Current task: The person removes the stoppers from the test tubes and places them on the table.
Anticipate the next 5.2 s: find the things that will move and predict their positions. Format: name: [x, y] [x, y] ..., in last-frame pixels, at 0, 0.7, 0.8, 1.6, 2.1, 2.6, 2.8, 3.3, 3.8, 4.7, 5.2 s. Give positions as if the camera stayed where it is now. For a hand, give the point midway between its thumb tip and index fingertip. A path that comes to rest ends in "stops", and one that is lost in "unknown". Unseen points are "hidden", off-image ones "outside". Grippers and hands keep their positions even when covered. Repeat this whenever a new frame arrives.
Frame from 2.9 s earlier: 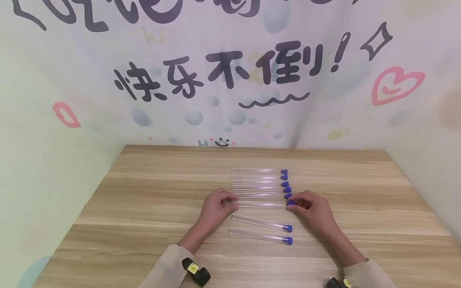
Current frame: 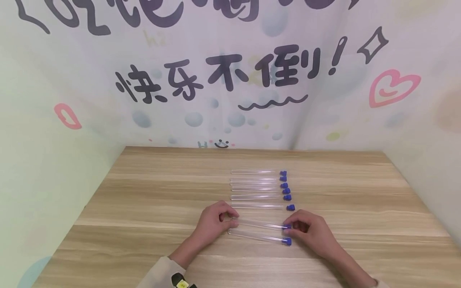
clear test tube: [259, 223] [261, 221] [261, 219] [260, 218] [261, 218] [261, 218] [261, 218] [261, 218] [259, 218] [259, 218] [250, 207]
blue stopper: [287, 228] [288, 224] [289, 222] [288, 218] stops
left hand: [238, 219] [238, 218] [238, 217] [238, 218] [238, 220] [240, 220] [240, 221] [240, 220] [236, 216] [236, 216] [227, 206]
right hand: [283, 228] [284, 225] [284, 223] stops

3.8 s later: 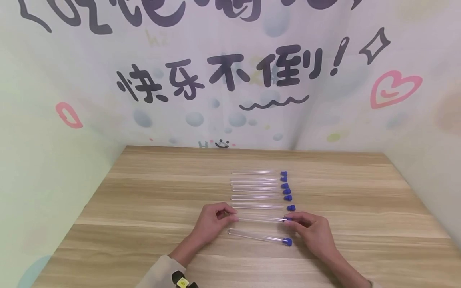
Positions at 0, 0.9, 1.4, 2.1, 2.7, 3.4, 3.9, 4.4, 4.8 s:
clear test tube: [259, 218] [260, 218] [250, 207] [260, 215] stops
left hand: [237, 217] [237, 216] [228, 207] [237, 213] [238, 213] [236, 212] [237, 226] [239, 233] [239, 232]

